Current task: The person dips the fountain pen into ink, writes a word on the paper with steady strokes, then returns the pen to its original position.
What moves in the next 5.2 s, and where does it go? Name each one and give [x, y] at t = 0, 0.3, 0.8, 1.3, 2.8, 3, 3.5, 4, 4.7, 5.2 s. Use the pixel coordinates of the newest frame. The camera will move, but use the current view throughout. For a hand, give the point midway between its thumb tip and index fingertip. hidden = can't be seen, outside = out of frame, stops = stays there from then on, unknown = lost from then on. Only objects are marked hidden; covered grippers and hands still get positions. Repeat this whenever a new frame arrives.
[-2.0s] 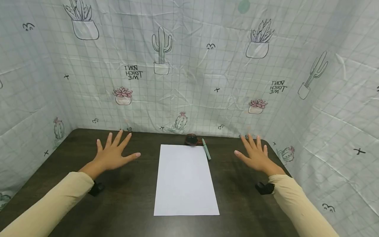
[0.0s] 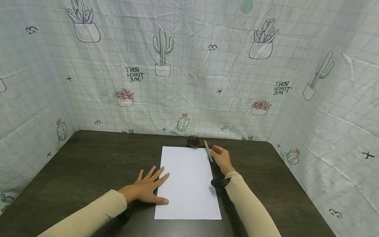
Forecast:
green fountain pen: [208, 151] [208, 152] [208, 150] [207, 148] [208, 145] [211, 142] [213, 144] [215, 144] [210, 144] [204, 142]
right hand: [218, 147] [216, 147] [214, 147] [213, 147] [214, 141] [213, 139] [213, 141] [213, 142] [208, 143] [205, 141]

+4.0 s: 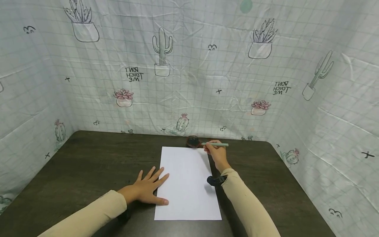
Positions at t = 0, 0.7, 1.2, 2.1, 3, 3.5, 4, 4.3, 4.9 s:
green fountain pen: [215, 144] [210, 144] [204, 142] stops
right hand: [213, 142] [208, 143] [205, 141] [203, 141] [201, 141] [205, 142] [201, 141] stops

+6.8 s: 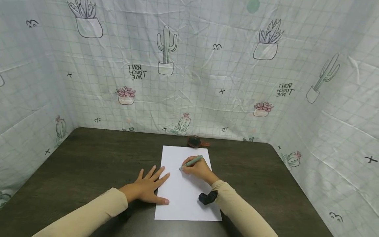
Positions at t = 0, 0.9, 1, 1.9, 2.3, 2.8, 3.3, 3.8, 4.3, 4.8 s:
green fountain pen: [192, 162] [197, 162] [199, 162] [208, 163] [205, 157] [199, 157] [199, 160] [199, 165] [197, 174] [196, 177]
right hand: [189, 167] [195, 167] [196, 167] [205, 167] [200, 160] [197, 159] [197, 162] [197, 168] [194, 177] [193, 180]

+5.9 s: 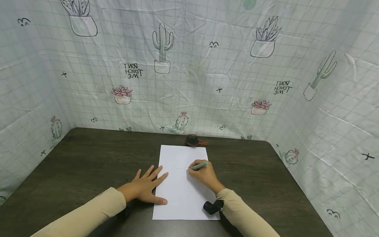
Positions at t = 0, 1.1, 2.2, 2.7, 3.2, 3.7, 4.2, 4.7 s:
green fountain pen: [198, 167] [204, 175] [211, 172] [207, 159] [213, 148] [199, 149] [203, 150] [209, 151]
right hand: [196, 169] [202, 178] [207, 175] [201, 158] [208, 148] [213, 144] [214, 141] [219, 142]

